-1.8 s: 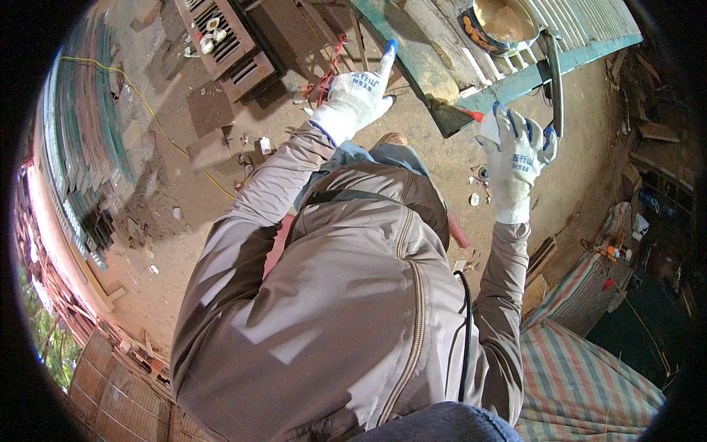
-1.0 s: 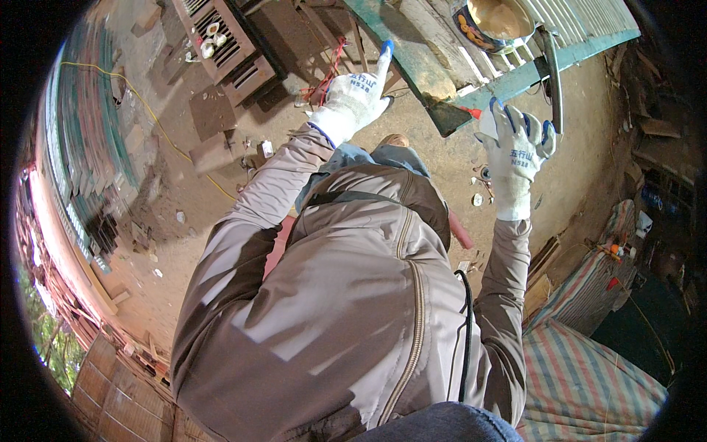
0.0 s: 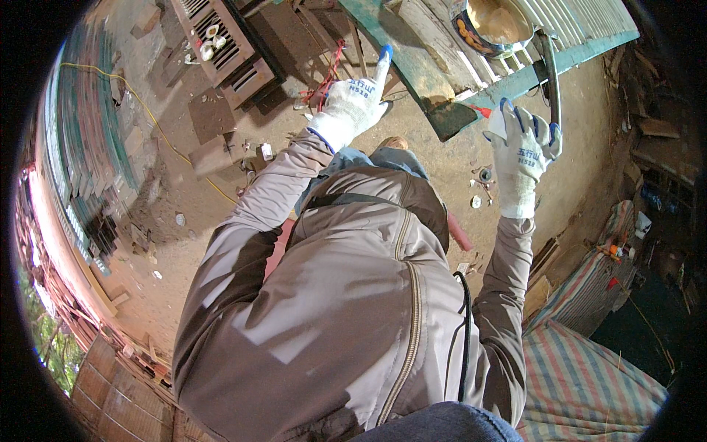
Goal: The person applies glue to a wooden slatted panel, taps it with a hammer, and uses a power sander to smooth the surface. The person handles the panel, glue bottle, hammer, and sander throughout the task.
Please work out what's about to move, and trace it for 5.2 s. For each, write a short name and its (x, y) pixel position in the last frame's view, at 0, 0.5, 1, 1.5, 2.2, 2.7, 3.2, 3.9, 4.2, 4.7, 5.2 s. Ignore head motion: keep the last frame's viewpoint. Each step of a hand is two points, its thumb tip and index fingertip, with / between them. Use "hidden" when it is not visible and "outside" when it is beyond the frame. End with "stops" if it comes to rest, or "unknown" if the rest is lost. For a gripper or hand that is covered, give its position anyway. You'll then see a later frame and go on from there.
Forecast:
white glue bottle with red nozzle: (500, 122) (502, 119) (500, 119) (496, 118) (498, 118) (486, 123) (487, 124) (492, 124) (460, 95) (446, 94) (507, 143)
left hand: (385, 106)/(383, 48) (380, 106)/(384, 49) (376, 105)/(384, 51) (367, 101)/(383, 50) (373, 103)/(384, 50) (376, 105)/(385, 51) (377, 102)/(384, 49) (381, 103)/(385, 50) (378, 101)/(373, 53) (371, 50)/(356, 14) (368, 35)/(352, 1)
right hand: (491, 134)/(504, 104) (500, 129)/(504, 103) (495, 130)/(501, 101) (490, 132)/(498, 99) (492, 130)/(500, 100) (482, 135)/(487, 105) (482, 138)/(488, 105) (475, 131)/(499, 101) (437, 102)/(468, 77) (424, 104)/(459, 74) (487, 142)/(520, 127)

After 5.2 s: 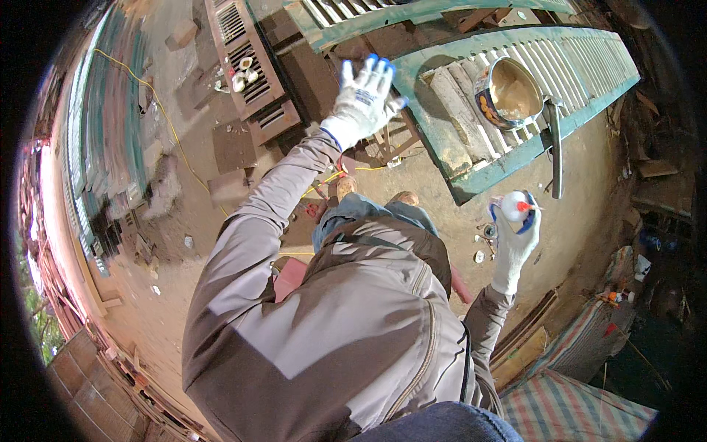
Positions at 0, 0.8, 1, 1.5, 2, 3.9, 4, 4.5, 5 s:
white glue bottle with red nozzle: (513, 207) (513, 208) (488, 167) (451, 116) (445, 115) (506, 273) (506, 270) (443, 231) (419, 227)
left hand: (401, 101)/(390, 66) (428, 140)/(432, 98) (408, 104)/(402, 67) (338, 174)/(332, 147) (331, 165)/(328, 143) (401, 102)/(404, 86) (405, 105)/(409, 87) (420, 100)/(423, 92) (420, 99)/(420, 93)
right hand: (496, 206)/(525, 192) (502, 214)/(528, 196) (471, 174)/(495, 154) (444, 128)/(457, 97) (441, 128)/(448, 97) (502, 274)/(519, 272) (500, 270)/(519, 267) (434, 232)/(453, 222) (420, 216)/(423, 212)

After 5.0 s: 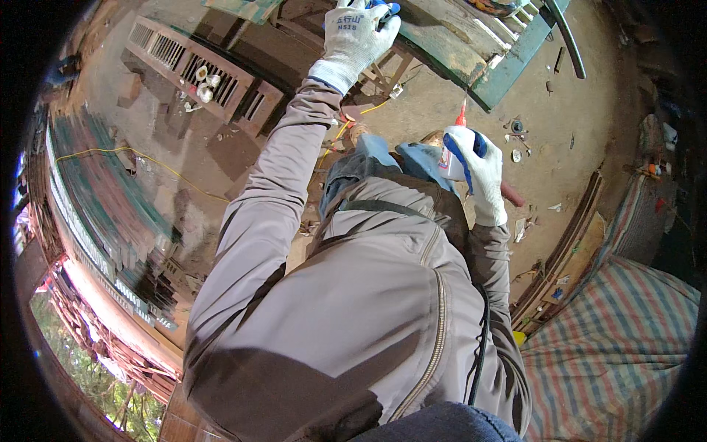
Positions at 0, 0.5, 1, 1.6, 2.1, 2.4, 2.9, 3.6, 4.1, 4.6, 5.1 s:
white glue bottle with red nozzle: (455, 151) (456, 152) (457, 152) (453, 155) (517, 177) (553, 185) (599, 171) (624, 80) (627, 39) hidden hidden
round tin can of sawdust: (497, 4) (497, 4) (497, 4) (497, 4) (497, 4) (497, 4) (497, 4) outside outside hidden hidden
left hand: (397, 15)/(394, 10) (398, 15)/(395, 10) (398, 15)/(395, 10) (392, 20)/(391, 8) (386, 19)/(386, 9) (394, 11)/outside outside outside/(325, 12) outside unknown
right hand: (452, 139)/(453, 133) (458, 137)/(454, 132) (463, 135)/(455, 131) (450, 146)/(452, 138) (511, 179)/(526, 166) (552, 188)/(563, 180) (598, 171)/(605, 166) (625, 80)/(625, 74) (629, 41)/(627, 32) unknown

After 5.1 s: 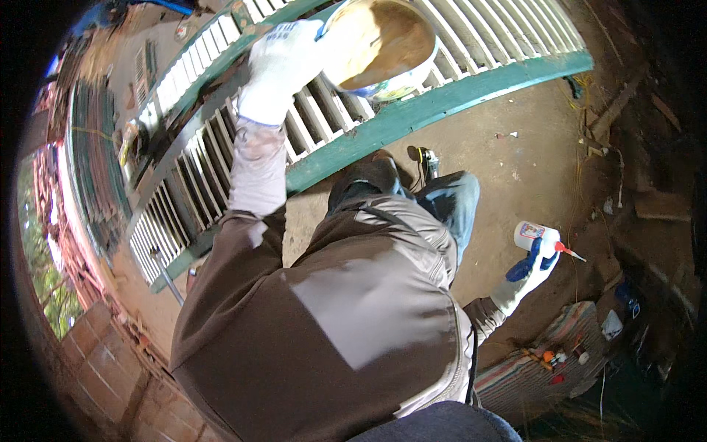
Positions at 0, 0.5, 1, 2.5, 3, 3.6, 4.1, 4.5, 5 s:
white glue bottle with red nozzle: (536, 239) (604, 156) (581, 112) (586, 148) (575, 123) (530, 113) (468, 93) (463, 98) (441, 115)
round tin can of sawdust: (379, 48) (474, 39) (483, 36) stops
left hand: (335, 42)/(317, 31) (436, 42)/(413, 31) (429, 107)/(375, 96) (471, 42)/(476, 35) (385, 101)/(378, 94) (422, 131)/(396, 97) (421, 129)/(383, 102) (424, 128)/(375, 103) (413, 160)/(360, 140)
right hand: (541, 240)/(555, 234) (607, 152)/(612, 145) (587, 110)/(587, 97) (592, 144)/(596, 138) (580, 121)/(582, 108) (526, 125)/(531, 94) (457, 113)/(473, 70) (451, 118)/(468, 76) (438, 132)/(443, 91)

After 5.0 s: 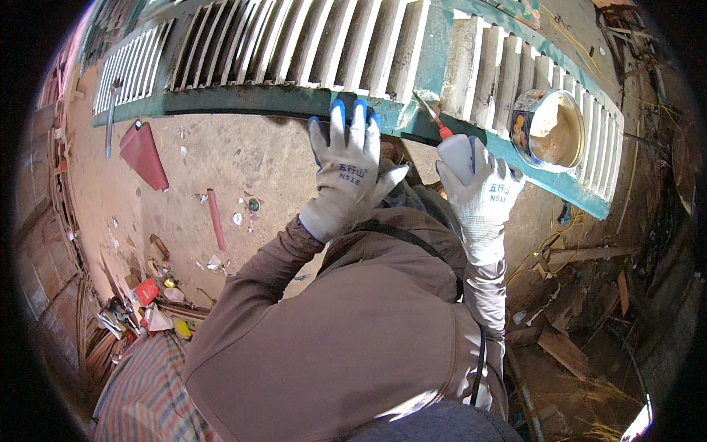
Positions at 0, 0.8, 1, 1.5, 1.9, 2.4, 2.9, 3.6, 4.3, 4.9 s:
white glue bottle with red nozzle: (457, 156) (463, 160) (466, 162) (463, 161) (486, 195) (544, 273) (568, 295) (610, 251) (638, 198) (643, 165)
round tin can of sawdust: (547, 130) (547, 130) (547, 130) (547, 130) (547, 130) (527, 112) (495, 84) (494, 102) (545, 127) hidden
green and white slatted wooden panel: (337, 50) (337, 50) (337, 50) (337, 50) (337, 50) (337, 50) (337, 50) (337, 50) (337, 50) (491, 114)
left hand: (402, 172)/(371, 119) (394, 171)/(366, 117) (394, 169)/(366, 116) (392, 167)/(366, 117) (421, 127)/(423, 92) (523, 106)/(531, 95) (477, 74)/(473, 60) (491, 95)/(485, 76) (539, 122)/(530, 104) (554, 200)/(561, 188)
right hand: (443, 167)/(477, 140) (452, 166)/(482, 147) (454, 169)/(486, 150) (449, 168)/(484, 147) (463, 200)/(497, 183) (525, 268)/(542, 260) (555, 288)/(565, 281) (597, 251)/(604, 242) (629, 198)/(630, 188) (631, 159)/(630, 140)

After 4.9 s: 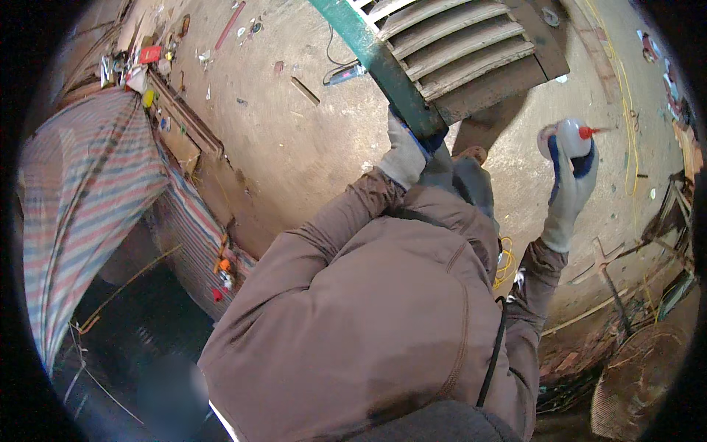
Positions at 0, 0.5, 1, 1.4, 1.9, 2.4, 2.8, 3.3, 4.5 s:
white glue bottle with red nozzle: (564, 139) (459, 27) (457, 23) (450, 24) stops
green and white slatted wooden panel: (431, 33) (412, 14) outside outside outside stops
left hand: (392, 100)/(413, 97) (399, 95)/(415, 86) (401, 96)/(421, 93) (386, 97)/(411, 95) (406, 116)/(409, 109) (322, 133)/(330, 138) (291, 83)/(293, 90) outside outside
right hand: (554, 139)/(574, 126) (448, 44)/(473, 13) (442, 44)/(477, 17) (569, 48)/(572, 43) (579, 58)/(575, 56) (539, 175)/(531, 175) (443, 102)/(436, 107) (380, 3)/(376, 9) (319, 144)/(314, 146)

